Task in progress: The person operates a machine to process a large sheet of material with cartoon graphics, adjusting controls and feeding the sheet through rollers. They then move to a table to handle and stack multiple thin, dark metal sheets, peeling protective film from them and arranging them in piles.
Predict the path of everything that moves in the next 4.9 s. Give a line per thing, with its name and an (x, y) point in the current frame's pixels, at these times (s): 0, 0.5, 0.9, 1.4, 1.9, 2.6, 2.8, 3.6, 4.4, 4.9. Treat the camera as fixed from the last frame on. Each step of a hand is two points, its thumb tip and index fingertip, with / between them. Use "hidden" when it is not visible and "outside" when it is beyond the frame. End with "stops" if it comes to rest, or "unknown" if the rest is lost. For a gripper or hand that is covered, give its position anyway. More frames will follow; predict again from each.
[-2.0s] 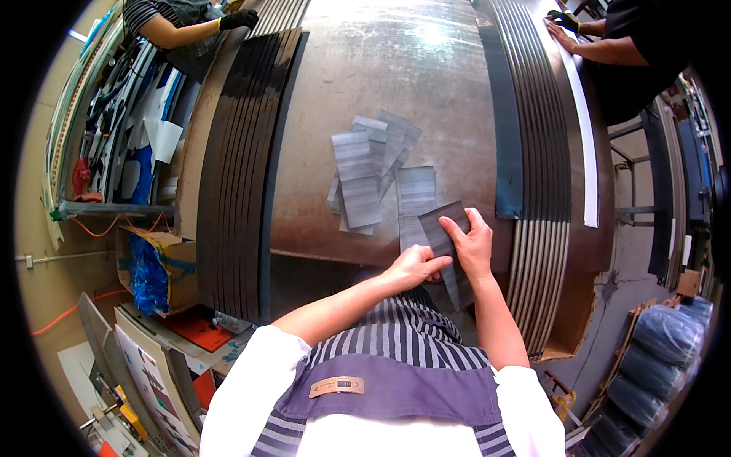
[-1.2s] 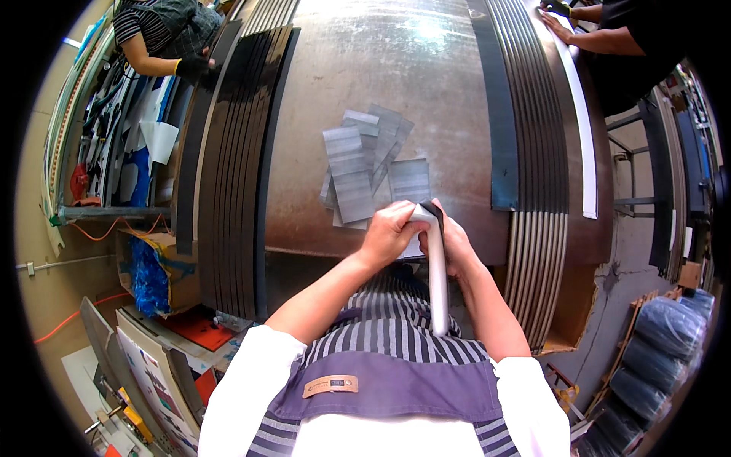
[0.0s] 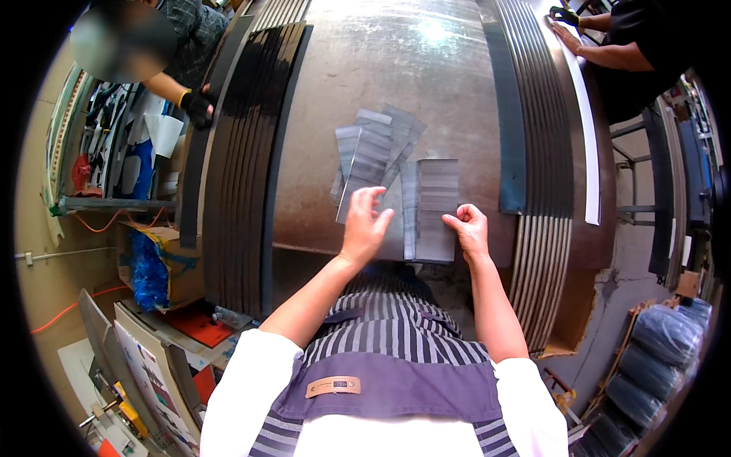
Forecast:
small dark rectangular sheet: (437, 209) (450, 213) (470, 233) (463, 250) (447, 244) (379, 186) (379, 186) (379, 186) (379, 186) hidden
small dark rectangular sheet: hidden hidden (442, 199) (442, 199) (442, 199) (442, 199) (476, 216) (499, 249) (439, 229) (361, 190)
left hand: (390, 212)/(382, 188) (423, 213)/(400, 192) (460, 258)/(449, 260) (446, 223)/(451, 217) (437, 232)/(437, 224) (341, 183)/(331, 163) (387, 206)/(374, 181) (431, 225)/(431, 215) (435, 237)/(431, 213) (351, 192)/(340, 168)
right hand: (444, 217)/(456, 216) (451, 228)/(458, 228) (467, 211)/(480, 204) (456, 206)/(442, 215) (456, 199)/(436, 209) (424, 219)/(448, 202) (429, 216)/(435, 209) (459, 204)/(468, 197) (449, 185)/(431, 197) (429, 212)/(447, 203)

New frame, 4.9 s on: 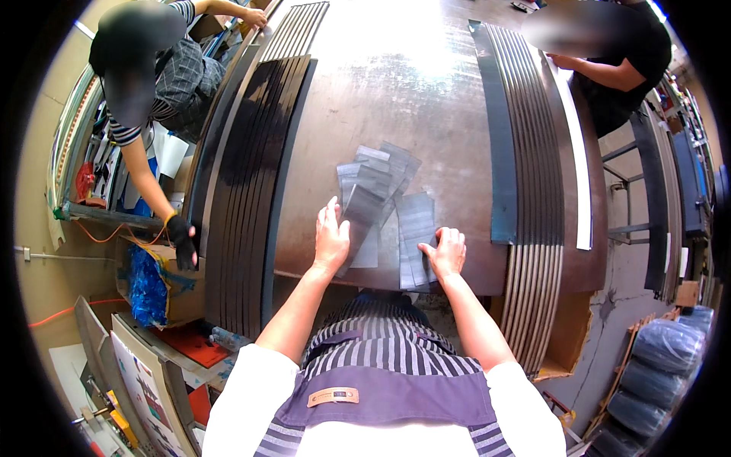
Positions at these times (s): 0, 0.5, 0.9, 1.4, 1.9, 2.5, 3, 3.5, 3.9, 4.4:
small dark rectangular sheet: (360, 223) (343, 230) (343, 230) (343, 230) (343, 230) hidden hidden hidden hidden hidden
small dark rectangular sheet: (417, 234) (448, 268) (464, 263) (428, 286) (400, 229) (411, 194) (418, 190) (417, 184) (432, 174) (437, 203)
pile of small gray sheets: (372, 189) (372, 189) (372, 189) (372, 189) (372, 189) (397, 191) (409, 189) (412, 187) (424, 183) (444, 213)
left hand: (350, 225)/(340, 201) (440, 275)/(438, 276) (437, 261)/(436, 249) (425, 253)/(418, 243) (393, 231)/(392, 210) (394, 221)/(374, 185) (407, 211)/(384, 201) (397, 206)/(388, 192) (419, 205)/(407, 187) (441, 244)/(416, 214)
right hand: (424, 244)/(441, 235) (443, 240)/(453, 235) (466, 228)/(470, 227) (442, 230)/(425, 243) (428, 192)/(415, 198) (418, 253)/(433, 222) (425, 248)/(444, 215) (425, 249)/(443, 216) (450, 228)/(461, 212) (444, 241)/(452, 214)

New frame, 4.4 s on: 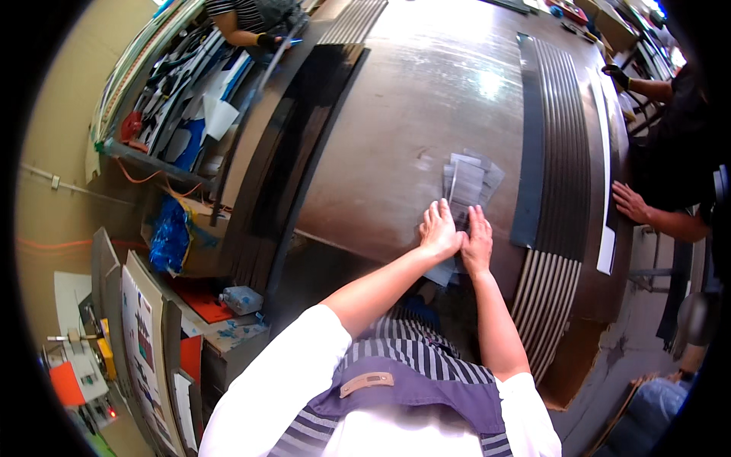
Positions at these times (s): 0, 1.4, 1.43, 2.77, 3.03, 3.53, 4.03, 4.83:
pile of small gray sheets: (466, 200) (450, 230) (450, 230) (450, 230) (450, 230) (450, 230) hidden hidden
metal rod with long black sheet: (243, 114) (243, 114) (243, 114) (274, 327) (244, 396) (221, 454) (193, 425) (153, 408)
left hand: (460, 235)/(440, 201) (310, 391)/(318, 382) (310, 392)/(318, 383) (307, 429)/(315, 423) (313, 304)/(321, 298) (264, 404)/(261, 403) (174, 412)/(169, 412) (160, 438)/(159, 439)
right hand: (464, 234)/(475, 208) (400, 416)/(410, 407) (399, 420)/(409, 412) (324, 371)/(336, 366) outside outside outside (150, 370)/(146, 368)

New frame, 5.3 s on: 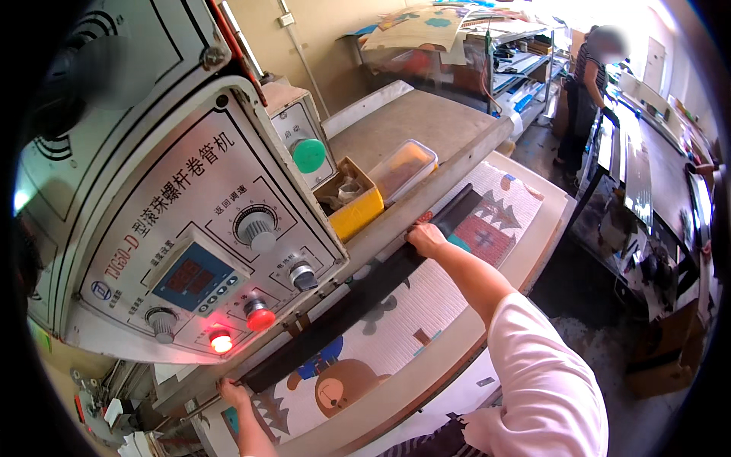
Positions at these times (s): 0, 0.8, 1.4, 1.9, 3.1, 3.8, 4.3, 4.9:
left hand: (234, 384)/(231, 381) (332, 423)/(316, 407) outside unknown
right hand: (418, 244)/(413, 242) (375, 191)/(337, 147) (494, 434)/(486, 423) (515, 428)/(510, 416) (561, 413)/(558, 406) (521, 406)/(516, 398) (544, 410)/(542, 403) (546, 445)/(546, 441)

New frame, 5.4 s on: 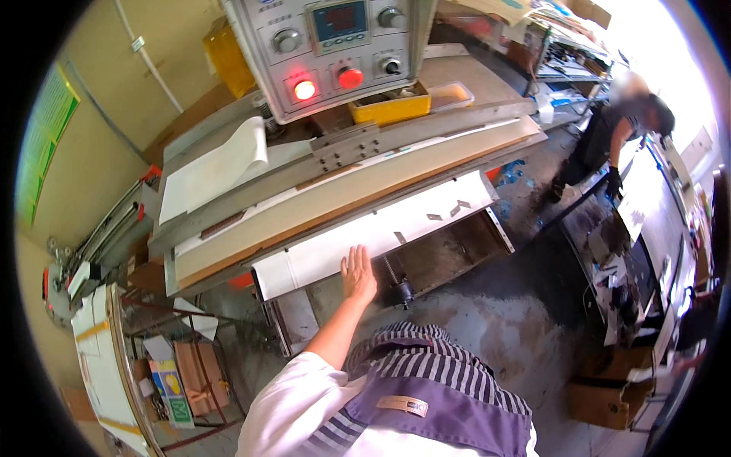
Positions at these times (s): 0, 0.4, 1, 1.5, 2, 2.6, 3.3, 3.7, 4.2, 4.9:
metal rod with long black sheet: hidden hidden hidden hidden hidden (339, 181) (371, 206) (427, 235) (574, 281) (623, 240)
left hand: (370, 276)/(363, 247) (370, 271)/(364, 243) (368, 262)/(360, 234) (389, 346)/(394, 335) (394, 308)/(388, 290) (269, 216)/(247, 200) (218, 273)/(218, 264) (236, 334)/(226, 321) (442, 320)/(431, 315) (606, 250)/(600, 254)

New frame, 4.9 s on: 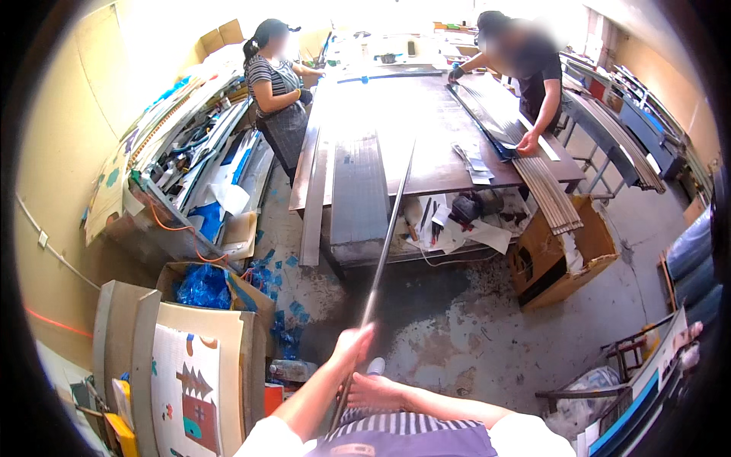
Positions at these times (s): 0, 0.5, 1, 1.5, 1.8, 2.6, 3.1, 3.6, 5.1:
metal rod with long black sheet: (377, 280) (432, 185) stops
metal rod with long black sheet: (314, 194) (314, 194) (308, 185) (338, 210) (348, 253) outside outside outside hidden
left hand: (371, 326)/(370, 339) (310, 262)/(294, 256) (323, 265)/(332, 274) (374, 283)/(377, 272) (337, 225)/(342, 210) outside unknown
right hand: (352, 375)/(342, 382) (456, 282)/(459, 264) (362, 258)/(370, 238) (407, 315)/(410, 300) (513, 442)/(513, 413) (577, 325)/(577, 324) (345, 427)/(326, 425) (191, 433)/(183, 432) outside

